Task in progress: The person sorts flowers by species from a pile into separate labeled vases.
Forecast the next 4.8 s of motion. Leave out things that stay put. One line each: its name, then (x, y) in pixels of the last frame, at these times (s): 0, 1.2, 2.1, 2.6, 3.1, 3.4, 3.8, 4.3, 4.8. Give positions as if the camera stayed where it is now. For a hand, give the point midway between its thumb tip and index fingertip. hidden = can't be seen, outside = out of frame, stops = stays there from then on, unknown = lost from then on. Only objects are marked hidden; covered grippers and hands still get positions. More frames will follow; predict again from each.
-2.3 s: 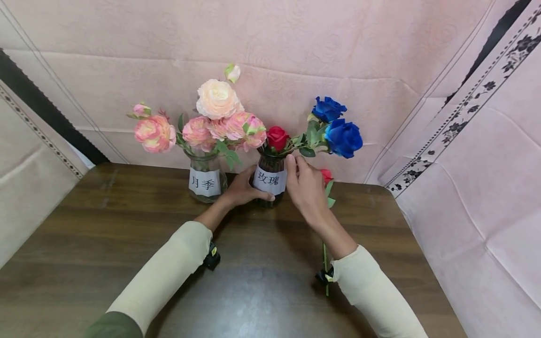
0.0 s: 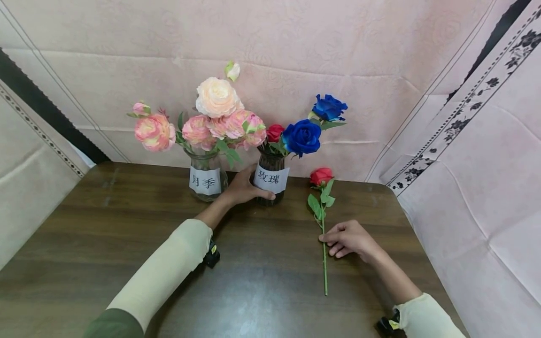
red rose with long stem: (323, 215) (321, 213) (347, 194) (358, 183) (369, 167) (376, 154) (381, 142) (395, 124) (387, 116)
right hand: (320, 240) (310, 233) (324, 202) (331, 186) (341, 168) (345, 154) (341, 143) (338, 131) (324, 130)

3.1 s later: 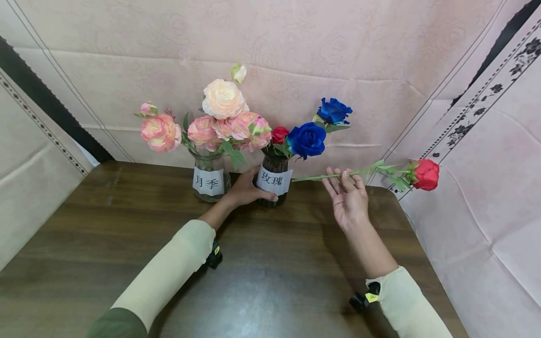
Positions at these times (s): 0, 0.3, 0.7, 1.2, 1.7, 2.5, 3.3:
red rose with long stem: (377, 171) (384, 158) (388, 146) (402, 128) (394, 120) (353, 122) (347, 118)
right hand: (344, 170) (349, 157) (345, 146) (342, 134) (328, 132) (293, 147) (299, 148)

